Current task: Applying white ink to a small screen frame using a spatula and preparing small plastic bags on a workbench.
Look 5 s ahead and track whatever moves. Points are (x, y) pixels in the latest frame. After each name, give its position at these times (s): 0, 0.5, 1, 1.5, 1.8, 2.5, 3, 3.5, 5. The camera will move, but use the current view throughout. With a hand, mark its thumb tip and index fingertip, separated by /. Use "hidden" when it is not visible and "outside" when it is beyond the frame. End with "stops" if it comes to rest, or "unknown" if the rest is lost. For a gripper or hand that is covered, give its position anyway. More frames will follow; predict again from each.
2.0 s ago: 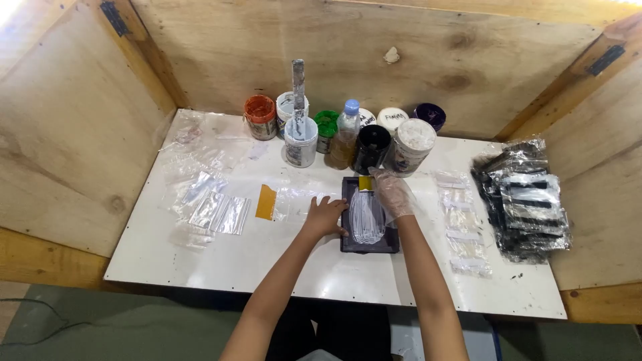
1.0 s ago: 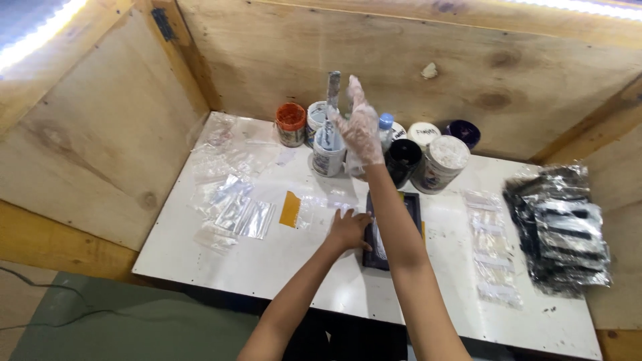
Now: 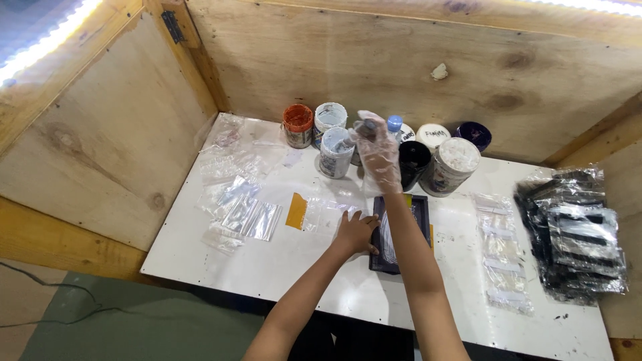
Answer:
ink-stained metal spatula: (358, 134) (386, 145) (418, 173) (461, 218) (460, 230) (425, 235) (455, 222) (454, 228) (464, 230)
right hand: (349, 131)/(358, 111) (411, 148)/(435, 149) (452, 186)/(478, 193) (512, 224)/(534, 229) (507, 234)/(529, 236) (424, 240)/(433, 238) (495, 221)/(522, 224) (502, 230)/(522, 236) (511, 230)/(534, 235)

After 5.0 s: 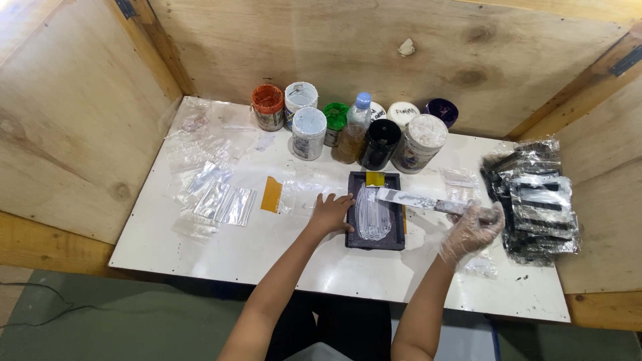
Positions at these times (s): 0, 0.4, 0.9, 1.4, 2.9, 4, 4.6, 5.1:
ink-stained metal spatula: (435, 205) (432, 187) (343, 118) (313, 107) (317, 92) stops
small yellow squeegee: (375, 179) (375, 179) (375, 179) (375, 179) (375, 179) (373, 204) (384, 199) (378, 219)
right hand: (478, 201)/(498, 205) (484, 196)/(501, 200) (350, 106)/(373, 94) (307, 88)/(321, 73) (404, 173)/(399, 166) (379, 209)/(378, 205) (377, 204)/(376, 200) (383, 223)/(388, 223)

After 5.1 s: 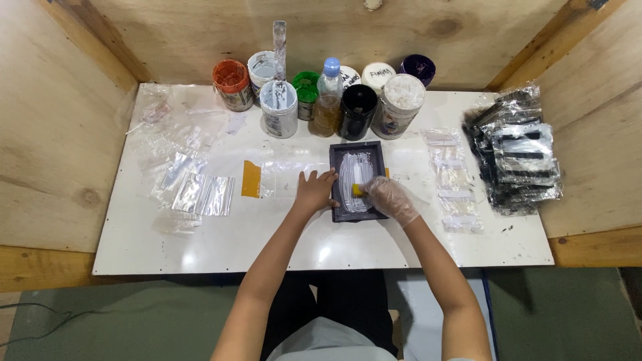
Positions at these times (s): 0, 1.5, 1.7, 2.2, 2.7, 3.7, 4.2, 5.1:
small yellow squeegee: (359, 190) (358, 204) (359, 189) (361, 197) (361, 185) (357, 151) stops
left hand: (337, 205)/(335, 175) (337, 204)/(335, 174) (337, 204)/(336, 174) (338, 204)/(336, 174) (337, 203)/(335, 174) (337, 204)/(335, 175) (337, 205)/(335, 175) (298, 187)/(276, 168)
right hand: (366, 192)/(370, 191) (366, 207)/(356, 202) (357, 197)/(352, 193) (370, 200)/(364, 196) (367, 188)/(361, 184) (361, 154)/(361, 146) (386, 163)/(395, 151) (385, 188)/(389, 187)

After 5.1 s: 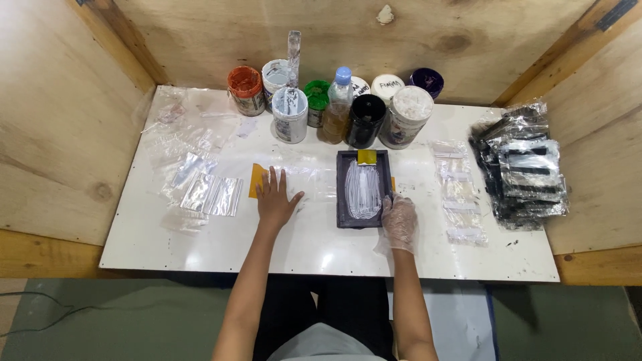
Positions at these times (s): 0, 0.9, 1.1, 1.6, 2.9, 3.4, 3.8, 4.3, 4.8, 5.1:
small yellow squeegee: (366, 157) (433, 157) (427, 161) (350, 152) (343, 155) (340, 154) (338, 153) (331, 182) (333, 173) (333, 180)
small dark screen-printing frame: (364, 189) (416, 186) (407, 189) (342, 184) (333, 184) stops
left hand: (303, 191)/(283, 173) (300, 191)/(281, 172) (299, 191)/(281, 173) (300, 190)/(282, 173) (314, 206)/(315, 178) stops
right hand: (388, 197)/(392, 196) (436, 206)/(439, 205) (431, 207)/(435, 205) (366, 188)/(371, 187) (354, 177)/(360, 171) (342, 149)/(348, 152) (340, 153)/(340, 151) (332, 187)/(339, 179) (333, 178)/(330, 177) (339, 185)/(335, 187)

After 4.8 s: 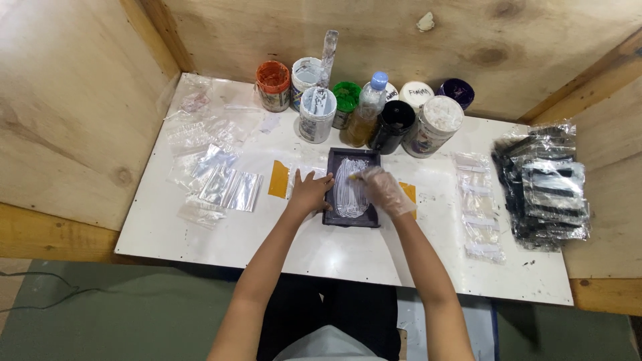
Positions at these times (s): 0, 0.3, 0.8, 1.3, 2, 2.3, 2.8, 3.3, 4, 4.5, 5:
small yellow squeegee: (355, 176) (354, 183) (356, 195) (352, 180) (349, 160) (346, 186) (352, 211) (352, 158) (351, 201) (353, 200) (356, 156)
right hand: (355, 181)/(351, 180) (359, 188)/(354, 191) (350, 201)/(352, 201) (354, 186)/(351, 184) (354, 164)/(352, 161) (348, 194)/(345, 188) (356, 213)/(350, 210) (355, 159)/(350, 154) (357, 202)/(350, 200) (359, 203)/(349, 200) (363, 152)/(354, 147)

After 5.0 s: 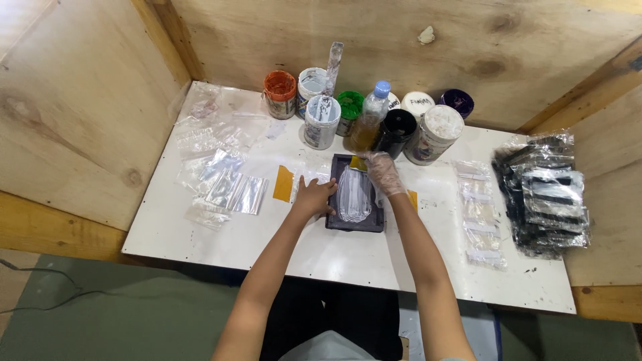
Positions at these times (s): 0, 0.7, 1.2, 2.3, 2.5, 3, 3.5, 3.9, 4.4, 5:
small yellow squeegee: (358, 163) (360, 160) (360, 160) (399, 155) (412, 158) (423, 153) (409, 154) (360, 156) (344, 157) (337, 158)
small dark screen-printing frame: (355, 193) (355, 193) (355, 191) (386, 188) (397, 190) (408, 186) (397, 189) (353, 189) (337, 190) (330, 188)
left hand: (336, 214)/(337, 186) (334, 214)/(335, 186) (327, 196)/(322, 176) (321, 198)/(319, 181) (322, 198)/(319, 181) (315, 197)/(315, 181) (314, 198)/(315, 182) (311, 197)/(308, 181) (304, 195)/(301, 179) (298, 194)/(301, 180)
right hand: (365, 159)/(356, 154) (381, 206)/(390, 198) (373, 212)/(382, 215) (403, 213)/(406, 212) (417, 217)/(419, 214) (428, 213)/(432, 210) (420, 215)/(426, 211) (378, 208)/(380, 205) (364, 204)/(368, 201) (353, 204)/(358, 200)

